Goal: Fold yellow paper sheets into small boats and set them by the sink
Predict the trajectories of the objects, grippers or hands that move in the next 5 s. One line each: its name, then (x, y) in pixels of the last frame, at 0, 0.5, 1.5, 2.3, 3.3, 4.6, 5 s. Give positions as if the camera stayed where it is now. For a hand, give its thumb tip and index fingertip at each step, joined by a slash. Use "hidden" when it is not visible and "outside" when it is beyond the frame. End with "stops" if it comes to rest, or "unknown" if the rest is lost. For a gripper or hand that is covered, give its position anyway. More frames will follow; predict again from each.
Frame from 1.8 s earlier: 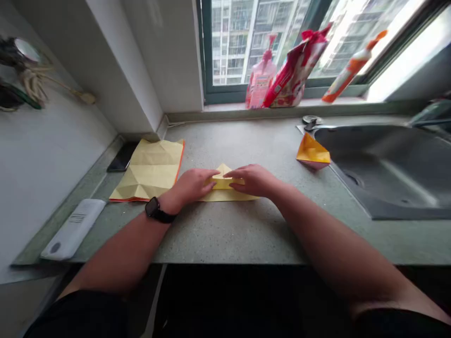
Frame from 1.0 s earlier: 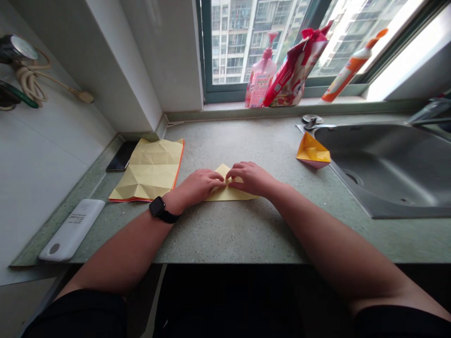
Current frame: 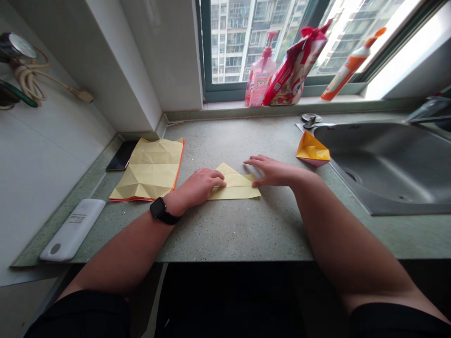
folded pale yellow paper sheet: (226, 184) (225, 183) (224, 184) (223, 183) (225, 174) (223, 171) (223, 176)
left hand: (217, 187)/(227, 189) (213, 186)/(224, 188) (185, 184)/(197, 191) (203, 175)/(201, 179) (206, 167)/(205, 153) (221, 195)/(220, 176) (219, 193)/(221, 179)
right hand: (252, 186)/(242, 167) (236, 174)/(231, 176) (227, 185)/(225, 188) (229, 186)/(225, 187) (225, 187)/(219, 170) (235, 169)/(234, 168) (231, 187)/(227, 181)

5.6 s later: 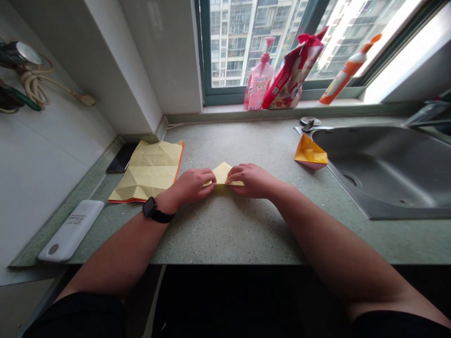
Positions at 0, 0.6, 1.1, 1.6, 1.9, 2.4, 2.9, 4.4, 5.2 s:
left hand: (214, 185)/(216, 188) (212, 180)/(219, 174) (211, 182)/(219, 175) (212, 187)/(228, 192) (213, 189)/(228, 192) (217, 190)/(228, 192) (217, 190)/(228, 192) (207, 180)/(206, 182) (213, 190)/(214, 193)
right hand: (232, 189)/(226, 188) (232, 179)/(225, 173) (233, 180)/(228, 175) (229, 185)/(226, 179) (230, 186)/(226, 176) (247, 187)/(236, 167) (255, 176)/(247, 157) (230, 184)/(224, 183) (261, 183)/(251, 167)

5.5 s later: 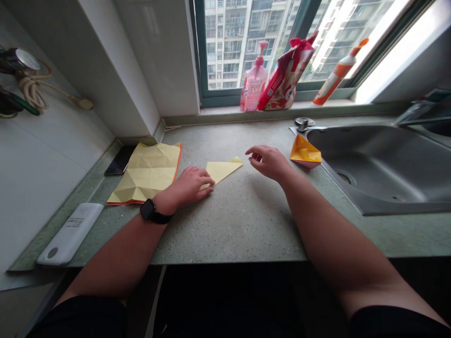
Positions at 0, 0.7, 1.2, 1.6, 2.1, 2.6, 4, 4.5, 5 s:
folded pale yellow paper sheet: (218, 172) (210, 172) (208, 183) (209, 185) (209, 186) (210, 185) (215, 185) (230, 177) (233, 181)
left hand: (213, 190)/(214, 187) (210, 189)/(218, 187) (219, 198)/(222, 194) (221, 199)/(226, 192) (223, 202)/(227, 195) (222, 202)/(227, 196) (213, 186)/(213, 182) (207, 187)/(210, 188) (215, 191)/(216, 194)
right hand: (251, 160)/(245, 158) (227, 196)/(222, 189) (231, 182)/(231, 185) (230, 183)/(233, 185) (229, 185)/(227, 181) (228, 188)/(224, 179) (242, 178)/(228, 185) (251, 169)/(242, 171) (228, 185)/(218, 184)

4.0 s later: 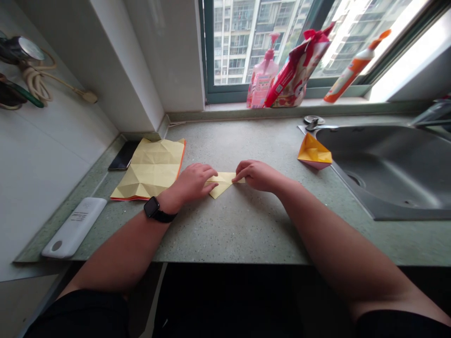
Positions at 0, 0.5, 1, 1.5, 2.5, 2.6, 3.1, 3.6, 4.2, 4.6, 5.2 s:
folded pale yellow paper sheet: (219, 183) (234, 176) (237, 179) (236, 179) (234, 178) (238, 176) (239, 175) (238, 175) (238, 175) (241, 177) (241, 179)
left hand: (217, 184)/(217, 180) (211, 185)/(214, 186) (219, 190)/(220, 193) (220, 191)/(217, 195) (213, 179)/(218, 180) (218, 183)/(225, 183) (221, 195)/(229, 189) (222, 196)/(228, 189) (212, 181)/(210, 183) (219, 182)/(219, 181) (218, 179)/(216, 174)
right hand: (247, 177)/(232, 183) (256, 168)/(247, 170) (232, 184)/(222, 182) (229, 186)/(223, 188) (223, 188)/(223, 182) (225, 184)/(226, 178) (227, 183)/(227, 178) (227, 183)/(227, 177) (228, 183)/(226, 177) (226, 184)/(227, 176) (248, 158)/(241, 158)

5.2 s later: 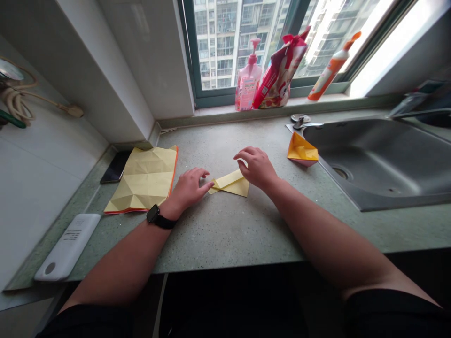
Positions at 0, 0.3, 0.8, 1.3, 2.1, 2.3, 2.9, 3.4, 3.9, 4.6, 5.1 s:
folded pale yellow paper sheet: (235, 182) (233, 182) (228, 180) (228, 168) (214, 173) (211, 174) (203, 180) stops
left hand: (212, 184)/(209, 179) (211, 184)/(208, 184) (203, 180)/(201, 176) (202, 173)/(200, 175) (219, 201)/(218, 193) (222, 203)/(221, 196) (213, 188)/(216, 188) (214, 190)/(218, 194) (216, 192)/(220, 195) (219, 196)/(226, 194) (219, 196)/(225, 195)
right hand: (239, 161)/(233, 161) (252, 165)/(247, 166) (244, 163)/(243, 165) (249, 148)/(244, 146) (226, 179)/(222, 179) (224, 185)/(221, 185) (227, 186)/(223, 183) (227, 181)/(226, 184) (227, 184)/(228, 186) (226, 183)/(224, 181) (223, 187)/(219, 178)

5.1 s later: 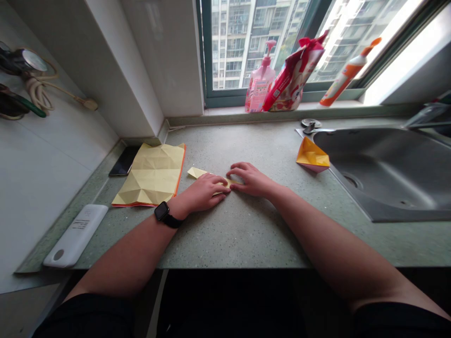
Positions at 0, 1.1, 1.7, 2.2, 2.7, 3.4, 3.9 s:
folded pale yellow paper sheet: (211, 181) (212, 181) (219, 182) (226, 175) (231, 174) stops
left hand: (225, 196)/(231, 195) (225, 198)/(230, 195) (211, 182)/(211, 182) (219, 191)/(218, 180) (219, 192)/(223, 183) (222, 190)/(221, 192) (220, 188)/(221, 184)
right hand: (230, 187)/(225, 179) (235, 184)/(231, 172) (241, 179)/(237, 167) (232, 179)/(226, 174) (231, 182)/(227, 185) (230, 183)/(227, 185) (226, 187)/(229, 186)

